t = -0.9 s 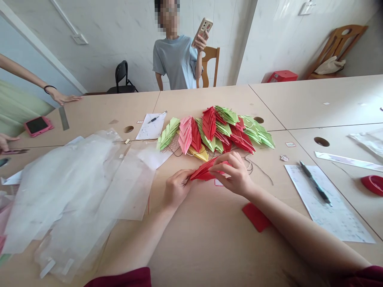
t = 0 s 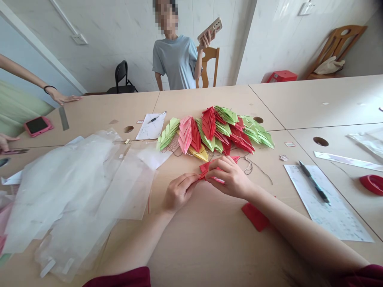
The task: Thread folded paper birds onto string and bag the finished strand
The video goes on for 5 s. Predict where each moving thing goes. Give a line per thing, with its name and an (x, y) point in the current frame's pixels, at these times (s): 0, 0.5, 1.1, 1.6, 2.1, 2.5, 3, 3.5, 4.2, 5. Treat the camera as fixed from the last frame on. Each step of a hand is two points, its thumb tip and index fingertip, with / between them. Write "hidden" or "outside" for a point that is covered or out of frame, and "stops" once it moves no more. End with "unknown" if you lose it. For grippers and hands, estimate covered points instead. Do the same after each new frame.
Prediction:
red folded paper bird: (203, 175) (204, 177) (207, 178) (210, 169) (202, 173) (202, 172) (200, 174) (179, 170) (174, 177) (180, 181)
stack of red folded paper birds: (219, 166) (219, 166) (219, 166) (219, 166) (219, 166) (219, 166) (219, 166) (217, 168) (219, 174) (219, 173)
left hand: (197, 182)/(202, 178) (199, 184)/(204, 181) (197, 183)/(203, 181) (188, 177)/(189, 173) (195, 174)/(195, 178) (194, 170)/(196, 175) (197, 172)/(195, 176) (178, 166)/(176, 160) (171, 172)/(174, 167) (187, 171)/(186, 164)
right hand: (209, 178)/(207, 179) (209, 179)/(208, 178) (213, 174)/(214, 176) (215, 172)/(210, 160) (209, 173)/(208, 160) (206, 172)/(209, 171) (205, 174)/(206, 173) (210, 184)/(201, 166) (216, 178)/(208, 173) (218, 182)/(206, 166)

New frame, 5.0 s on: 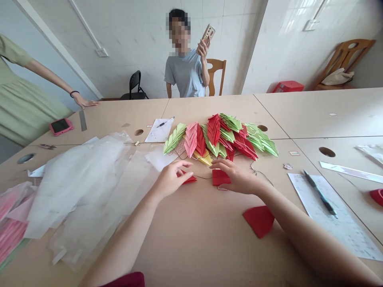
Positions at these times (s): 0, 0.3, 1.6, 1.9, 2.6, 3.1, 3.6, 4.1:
red folded paper bird: (187, 178) (194, 164) stops
red folded paper bird: hidden hidden (210, 166) (211, 168) (214, 173) (213, 171) (211, 176) (213, 173)
stack of red folded paper birds: (222, 176) (223, 177) (238, 163) (245, 161) (232, 171) (244, 172) stops
thin brown string: (259, 172) (259, 172) (248, 175) (247, 175) (262, 178) stops
left hand: (192, 172)/(191, 166) (211, 174)/(207, 174) (204, 170)/(204, 169) unknown
right hand: (221, 185)/(210, 169) (223, 187)/(212, 167) (242, 163)/(251, 169) (252, 161)/(263, 170) (220, 173)/(217, 168) (217, 175)/(215, 170) (219, 173)/(213, 173) (220, 172)/(219, 174)

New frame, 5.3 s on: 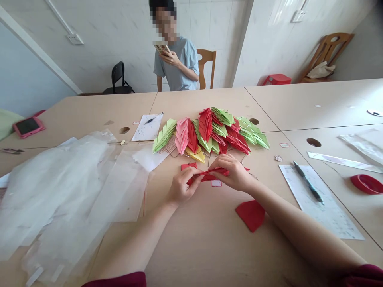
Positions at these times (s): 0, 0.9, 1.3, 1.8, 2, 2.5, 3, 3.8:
thin brown string: (254, 176) (254, 178) (254, 178) (255, 179) (255, 179) (255, 178) (254, 177) (252, 190)
left hand: (202, 178)/(204, 175) (203, 175)/(201, 179) (206, 180)/(203, 183) (206, 178)/(204, 178) (208, 181)/(204, 185) (201, 175)/(199, 168) (201, 175)/(202, 174) (197, 175)/(198, 177)
right hand: (211, 173)/(210, 173) (211, 172)/(211, 174) (210, 172)/(208, 177) (212, 168)/(212, 172) (207, 176)/(210, 178) (210, 172)/(213, 173) (211, 172)/(209, 173) (228, 165)/(226, 168)

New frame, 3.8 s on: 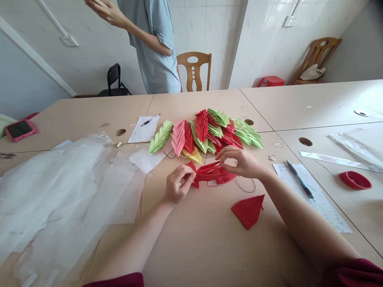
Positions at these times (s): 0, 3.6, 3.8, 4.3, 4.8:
red folded paper bird: (207, 171) (200, 170) (197, 170) (195, 176) (199, 169)
thin brown string: (247, 189) (247, 189) (247, 186) (248, 177) (243, 190)
right hand: (223, 165)/(222, 168) (215, 259)/(200, 240) (203, 169)/(204, 169) (198, 171)/(200, 176) (211, 162)/(211, 166)

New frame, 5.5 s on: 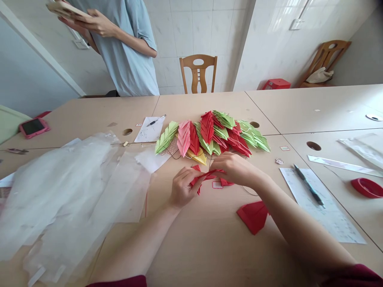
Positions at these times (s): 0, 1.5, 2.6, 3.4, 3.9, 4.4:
red folded paper bird: (205, 176) (211, 167) (215, 164) (215, 162) (211, 163) (215, 167)
left hand: (203, 178)/(205, 176) (206, 181)/(197, 160) (203, 180)/(201, 163) (189, 180)/(198, 165) stops
right hand: (213, 172)/(213, 175) (218, 159)/(214, 159) (222, 157)/(219, 158) (222, 155)/(219, 156) (219, 156)/(215, 157) (221, 158)/(217, 160)

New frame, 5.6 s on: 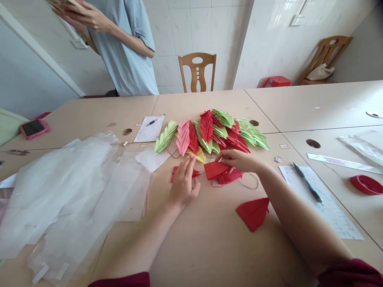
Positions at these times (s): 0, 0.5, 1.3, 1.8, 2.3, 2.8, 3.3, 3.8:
red folded paper bird: (215, 169) (201, 163) (199, 163) (202, 166) (204, 171) (209, 174) (209, 172) (210, 170)
thin brown string: (250, 187) (244, 183) (216, 161) hidden hidden hidden hidden hidden
left hand: (196, 178)/(197, 158) (193, 171)/(196, 163) (192, 168)/(192, 164) (197, 173)/(198, 167) (200, 176)/(202, 168) (202, 179)/(205, 178) (201, 179)/(205, 177) (198, 178)/(202, 172)
right hand: (221, 163)/(218, 164) (219, 153)/(223, 159) (224, 158)/(223, 160) (213, 163)/(210, 163) (211, 168)/(209, 171) (207, 173)/(207, 177) (212, 170)/(211, 172) (209, 173)/(207, 172)

